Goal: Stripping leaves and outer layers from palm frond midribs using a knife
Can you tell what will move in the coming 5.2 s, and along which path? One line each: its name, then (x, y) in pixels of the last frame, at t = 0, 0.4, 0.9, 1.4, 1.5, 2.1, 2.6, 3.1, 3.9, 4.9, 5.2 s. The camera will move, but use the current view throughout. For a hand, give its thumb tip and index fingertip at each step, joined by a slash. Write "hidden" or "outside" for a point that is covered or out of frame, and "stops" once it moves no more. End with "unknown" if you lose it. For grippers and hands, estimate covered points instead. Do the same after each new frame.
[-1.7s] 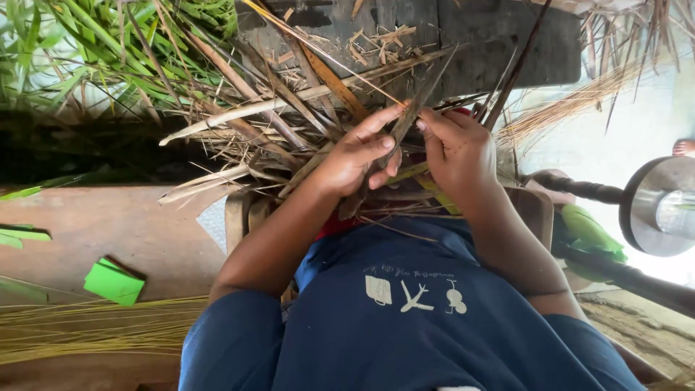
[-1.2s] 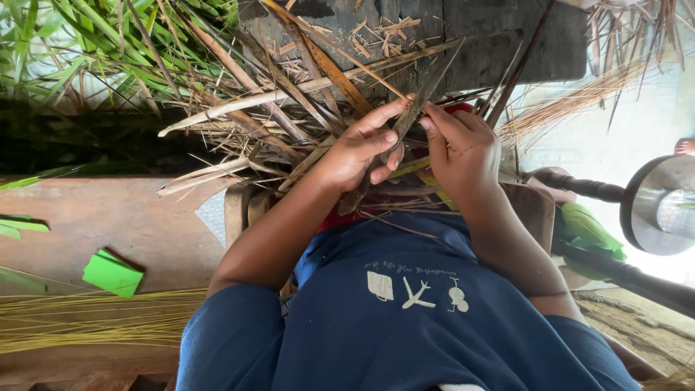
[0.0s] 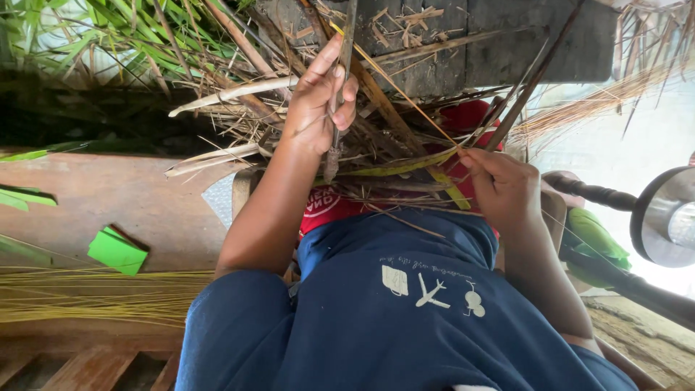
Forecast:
knife with dark handle: (344, 65) (293, 44) (419, 114) (401, 106) (395, 103) (409, 108) (380, 97) (429, 144) (403, 102) (431, 145) (426, 132)
thin yellow-brown palm midrib: (429, 119) (470, 120) (477, 146) (456, 148) (456, 148) (602, 182) outside (476, 132) (471, 160) (458, 144) (454, 137)
left hand: (342, 77)/(340, 36) (289, 39)/(278, 3) (411, 129)/(423, 84) (393, 118)/(403, 78) (383, 105)/(391, 67) (395, 119)/(405, 82) (376, 105)/(382, 72) (420, 152)/(441, 104) (394, 117)/(405, 77) (426, 154)/(443, 114) (418, 147)/(432, 110)
right hand: (468, 159)/(464, 149) (503, 164)/(500, 155) (474, 153)/(477, 142) (470, 169)/(470, 161) (474, 170)/(474, 161) (688, 191)/(672, 195) outside (515, 184)/(511, 168) (496, 189)/(491, 174) (453, 133)/(449, 148) (448, 134)/(445, 128)

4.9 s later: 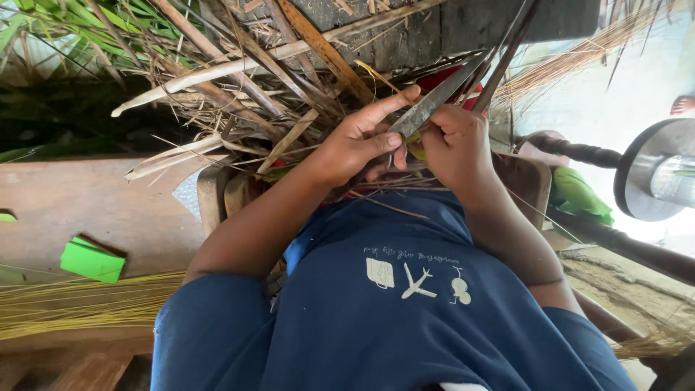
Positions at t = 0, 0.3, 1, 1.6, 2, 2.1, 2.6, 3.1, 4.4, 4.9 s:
knife with dark handle: (405, 127) (398, 112) (371, 89) (385, 105) (389, 103) (381, 92) (375, 95) (380, 89) (371, 85) (371, 86)
thin yellow-brown palm midrib: (434, 123) (429, 116) (425, 118) (434, 113) (427, 116) (426, 116) (428, 113) (428, 118) (416, 116) (414, 119)
left hand: (400, 138)/(415, 91) (391, 130)/(403, 87) (371, 95)/(365, 50) (383, 113)/(377, 59) (384, 116)/(392, 70) (376, 109)/(381, 66) (368, 108)/(376, 71) (373, 104)/(377, 70) (366, 97)/(363, 45) (367, 98)/(367, 50)
right hand: (428, 111)/(425, 128) (422, 113)/(419, 107) (425, 125)/(421, 106) (435, 121)/(430, 111) (429, 122)/(423, 111) (429, 122)/(423, 112) (433, 117)/(429, 109) (429, 123)/(426, 116) (420, 124)/(416, 115) (418, 128)/(415, 116)

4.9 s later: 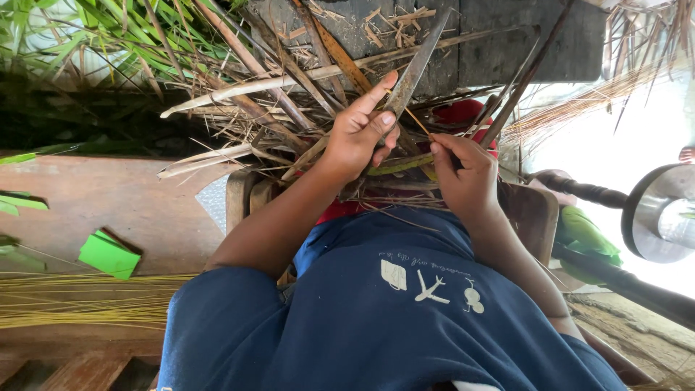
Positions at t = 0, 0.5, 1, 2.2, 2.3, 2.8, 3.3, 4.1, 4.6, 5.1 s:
knife with dark handle: (395, 105) (394, 108) (419, 147) (428, 156) (431, 160) (397, 115) (425, 151) (378, 102) (402, 122) (399, 117)
thin yellow-brown palm midrib: (431, 137) (436, 143) (464, 147) (456, 143) (453, 142) (450, 141) (452, 140) (453, 141) (461, 141) (455, 142)
left hand: (391, 114)/(393, 75) (392, 115)/(396, 82) (414, 148)/(418, 99) (420, 164)/(441, 129) (424, 167)/(444, 133) (393, 129)/(403, 87) (419, 160)/(438, 121) (376, 110)/(384, 67) (396, 132)/(409, 91) (394, 128)/(406, 90)
right hand: (435, 145)/(433, 134) (442, 154)/(440, 142) (466, 154)/(468, 150) (461, 153)/(452, 147) (461, 152)/(452, 152) (455, 147)/(450, 138) (456, 144)/(454, 141) (461, 150)/(456, 144) (469, 151)/(464, 145) (464, 152)/(459, 143)

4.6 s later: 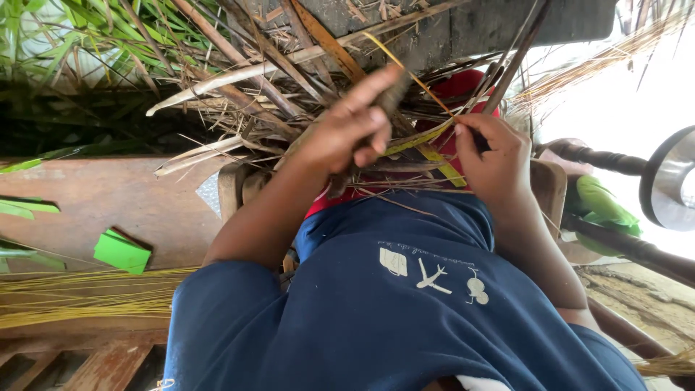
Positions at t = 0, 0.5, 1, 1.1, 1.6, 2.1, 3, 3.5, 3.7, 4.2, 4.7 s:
knife with dark handle: (387, 103) (384, 97) (337, 72) (343, 71) (396, 116) (355, 77) (418, 134) (360, 89) (362, 82) (342, 74) (366, 99)
thin yellow-brown palm midrib: (453, 117) (445, 120) (456, 122) (456, 119) (441, 122) (438, 124) (434, 118) (438, 123) (440, 129) (453, 129) (436, 146)
left hand: (379, 115)/(393, 68) (377, 110)/(391, 67) (339, 75)/(335, 31) (344, 77)/(342, 32) (389, 123)/(403, 77) (356, 88)/(359, 50) (408, 135)/(423, 98) (361, 91)/(368, 62) (356, 88)/(361, 59) (339, 74)/(338, 30) (359, 105)/(376, 69)
right hand: (462, 128)/(456, 121) (456, 130)/(451, 120) (468, 132)/(463, 124) (469, 130)/(463, 122) (448, 128)/(442, 123) (446, 132)/(439, 124) (437, 123)/(435, 121) (450, 133)/(445, 125) (451, 142)/(446, 132) (462, 142)/(455, 135) (447, 158)/(438, 158)

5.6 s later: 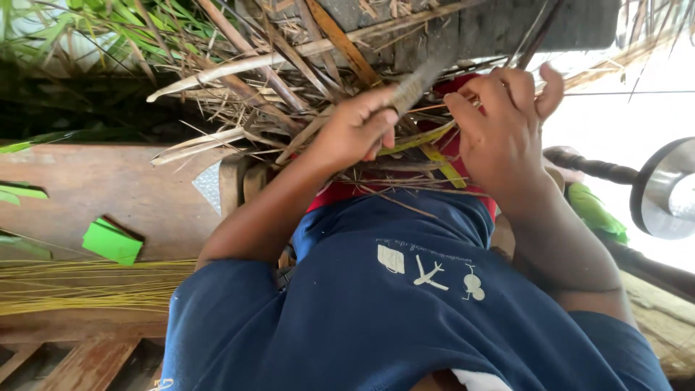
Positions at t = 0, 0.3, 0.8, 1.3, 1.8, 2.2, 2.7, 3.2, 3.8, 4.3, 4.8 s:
knife with dark handle: (393, 109) (402, 118) (389, 100) (409, 121) (398, 108) (374, 89) (355, 79) (282, 58) (390, 100) (382, 100) (372, 86)
thin yellow-brown palm midrib: (478, 101) (458, 65) (404, 80) (410, 75) (390, 70) (420, 89) (453, 102) (503, 148) (443, 73) (431, 97) (435, 91)
left hand: (392, 115)/(406, 90) (403, 119)/(415, 126) (387, 100)/(398, 102) (406, 130)/(419, 97) (388, 111)/(398, 80) (372, 92)/(379, 61) (354, 82)/(356, 49) (275, 38)/(267, 10) (380, 109)/(389, 68) (376, 106)/(385, 67) (369, 92)/(378, 55)
right hand: (470, 92)/(452, 101) (453, 68)/(439, 80) (405, 130)/(398, 130) (420, 124)/(412, 135) (446, 142)/(440, 133) (517, 162)/(507, 148) (624, 204)/(608, 194) (690, 241)/(674, 227) (531, 167)/(528, 156) (530, 178)/(535, 173) (568, 187)/(567, 188)

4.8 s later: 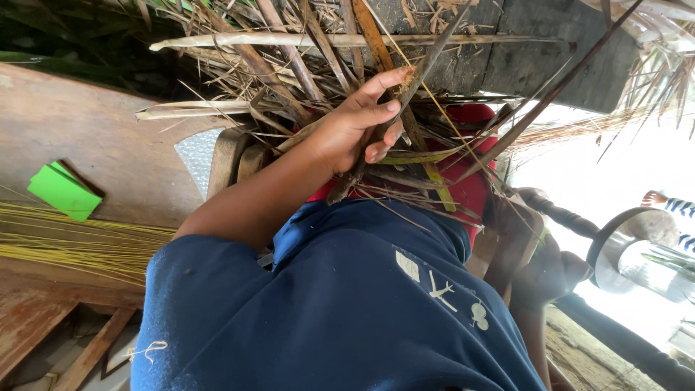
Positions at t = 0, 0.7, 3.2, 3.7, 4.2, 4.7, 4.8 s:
knife with dark handle: (401, 102) (372, 68) (356, 52) (359, 89) (362, 100) (378, 115) (366, 110)
left hand: (398, 109)/(413, 73) (369, 78)/(381, 41) (353, 51)/(356, 34) (356, 70)/(365, 45) (361, 104)/(366, 71) (376, 122)/(384, 91) (364, 117)/(371, 83)
right hand: (547, 236)/(545, 236) (594, 335)/(592, 329) unknown

